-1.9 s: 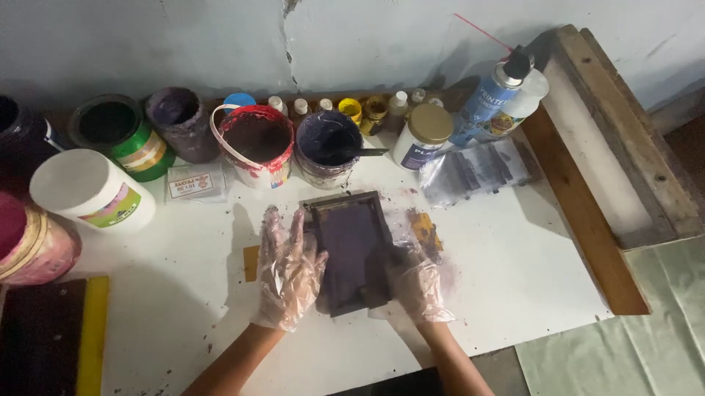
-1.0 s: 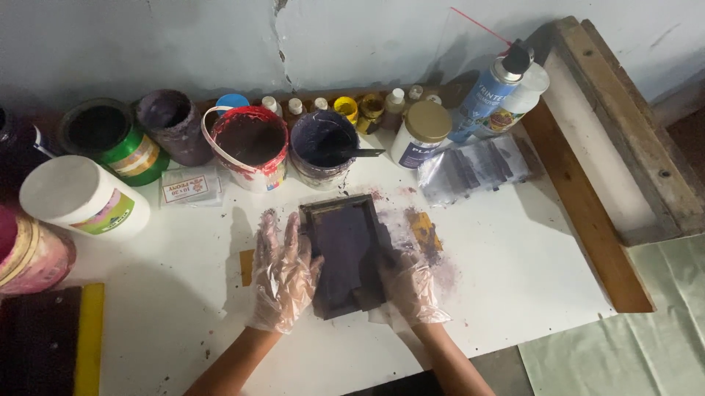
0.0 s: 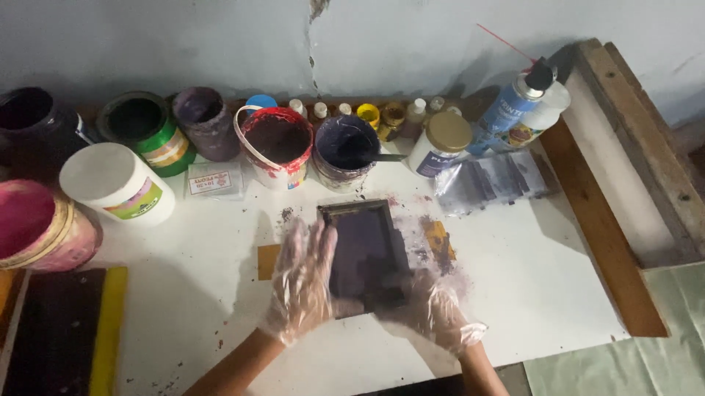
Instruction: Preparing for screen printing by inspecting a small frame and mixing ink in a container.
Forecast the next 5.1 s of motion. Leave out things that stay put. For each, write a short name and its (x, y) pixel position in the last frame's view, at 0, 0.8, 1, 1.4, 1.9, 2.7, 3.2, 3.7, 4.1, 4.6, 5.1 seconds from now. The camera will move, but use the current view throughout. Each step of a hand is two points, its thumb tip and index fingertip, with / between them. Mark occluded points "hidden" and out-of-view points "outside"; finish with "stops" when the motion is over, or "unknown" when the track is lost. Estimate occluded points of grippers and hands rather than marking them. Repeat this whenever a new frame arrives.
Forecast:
small dark squeegee: (386, 297) (395, 274) (394, 288) (371, 286) (374, 266) (365, 261) (356, 247) (372, 248) (369, 219) (371, 215) (367, 251)
left hand: (365, 304)/(330, 228) (362, 319)/(334, 250) (361, 312)/(334, 250) stops
right hand: (373, 299)/(374, 288) (385, 266)/(386, 270) (409, 275)/(406, 275) (369, 283)/(361, 281) (368, 261)/(368, 264) (365, 270)/(361, 267) (357, 252)/(360, 246) (363, 259)/(366, 257) (361, 220)/(360, 217) (366, 218)/(364, 209) (378, 255)/(361, 251)

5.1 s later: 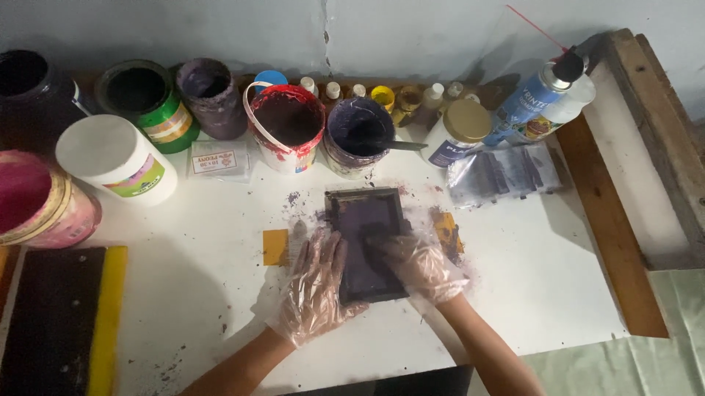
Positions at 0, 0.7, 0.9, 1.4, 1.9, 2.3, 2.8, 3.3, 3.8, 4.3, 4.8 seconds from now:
small dark squeegee: (376, 242) (382, 226) (383, 220) (372, 212) (377, 260) (387, 252) (389, 213) (397, 272) (394, 260) (384, 206) (385, 270)
right hand: (387, 247)/(370, 242) (379, 228)/(372, 222) (380, 225)/(377, 215) (386, 218)/(375, 213) (385, 258)/(373, 256) (387, 255)/(378, 259) (391, 218)/(377, 213) (402, 274)/(391, 265) (395, 259)/(388, 256) (390, 206)/(383, 209) (384, 273)/(380, 272)

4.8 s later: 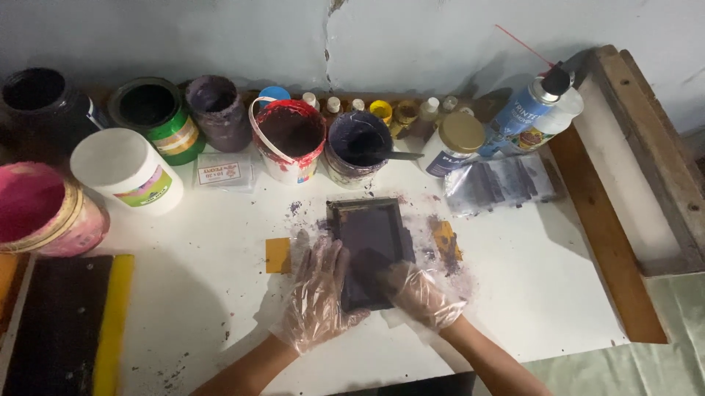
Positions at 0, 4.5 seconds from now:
small dark squeegee: (384, 278) (390, 295)
right hand: (384, 281)/(380, 280) (381, 294)/(378, 295)

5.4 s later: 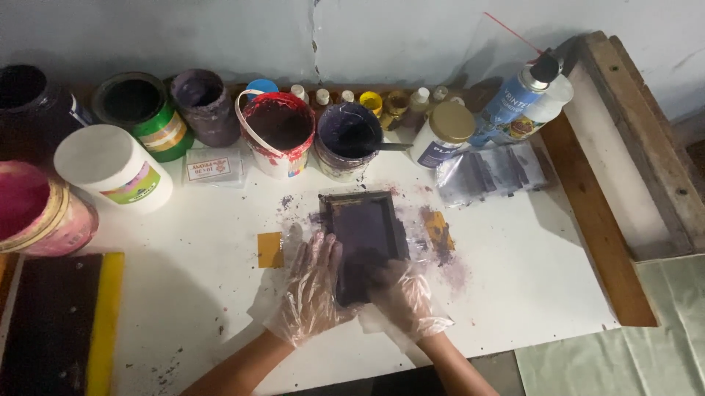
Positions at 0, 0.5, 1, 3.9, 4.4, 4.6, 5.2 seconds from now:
small ink-stained screen printing frame: (365, 247) (364, 247) (366, 250) (356, 248) (323, 251) (319, 256) (321, 257)
small dark squeegee: (379, 278) (382, 289) (383, 288) (333, 300) stops
left hand: (364, 306)/(337, 242) (365, 314)/(337, 243) (321, 261)/(320, 237) (278, 250)/(285, 217) (293, 246)/(280, 243) (290, 252)/(278, 256) (293, 252)/(283, 255)
right hand: (398, 269)/(399, 275) (365, 299)/(361, 291) (403, 273)/(412, 273) (396, 277)/(394, 274) (383, 282)/(376, 286) (360, 282)/(357, 287) (365, 280)/(354, 289)

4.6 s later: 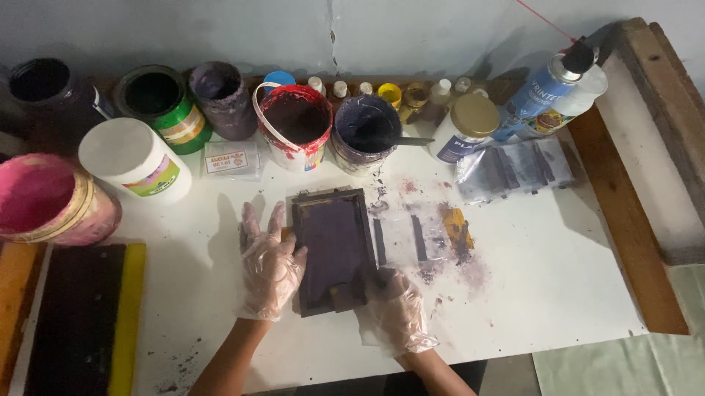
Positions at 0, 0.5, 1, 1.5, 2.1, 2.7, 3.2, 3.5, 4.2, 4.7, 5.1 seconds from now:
small dark squeegee: (346, 295) (346, 295) (346, 295) (345, 298) (365, 282) (343, 282) (352, 262) (352, 256) (328, 236) (335, 230) (338, 230)
left hand: (304, 247)/(291, 250) (306, 247)/(297, 249) (308, 244)/(287, 214) (301, 279)/(310, 234) (328, 315)/(296, 230) (315, 318)/(299, 231) stops
right hand: (373, 278)/(369, 284) (378, 277)/(367, 285) (371, 275)/(375, 281) (336, 305)/(333, 292) (357, 292)/(352, 284) (330, 283)/(330, 282) (333, 263)/(343, 268) (336, 260)/(341, 265) (323, 236)/(328, 232) (326, 233)/(329, 230) (331, 233)/(337, 229)

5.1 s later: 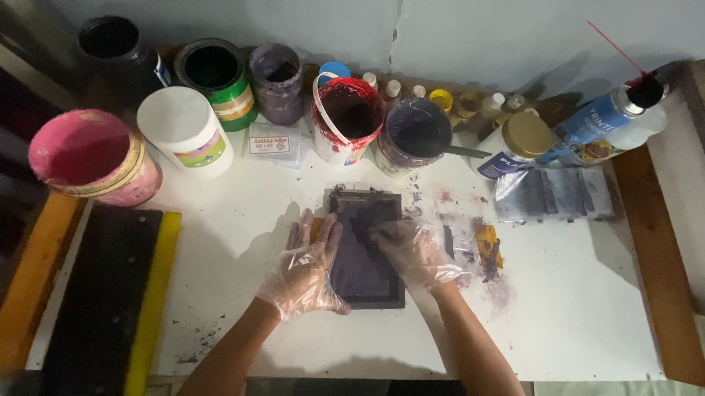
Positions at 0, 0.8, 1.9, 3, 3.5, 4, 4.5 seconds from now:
small dark squeegee: (371, 230) (383, 223) (376, 224) (375, 224) (380, 220) (372, 231) (375, 266)
right hand: (369, 233)/(373, 230) (376, 218)/(378, 217) (370, 223)/(376, 224) (375, 225)/(374, 222) (372, 225)/(376, 220) (364, 227)/(375, 221) (370, 246)/(375, 236)

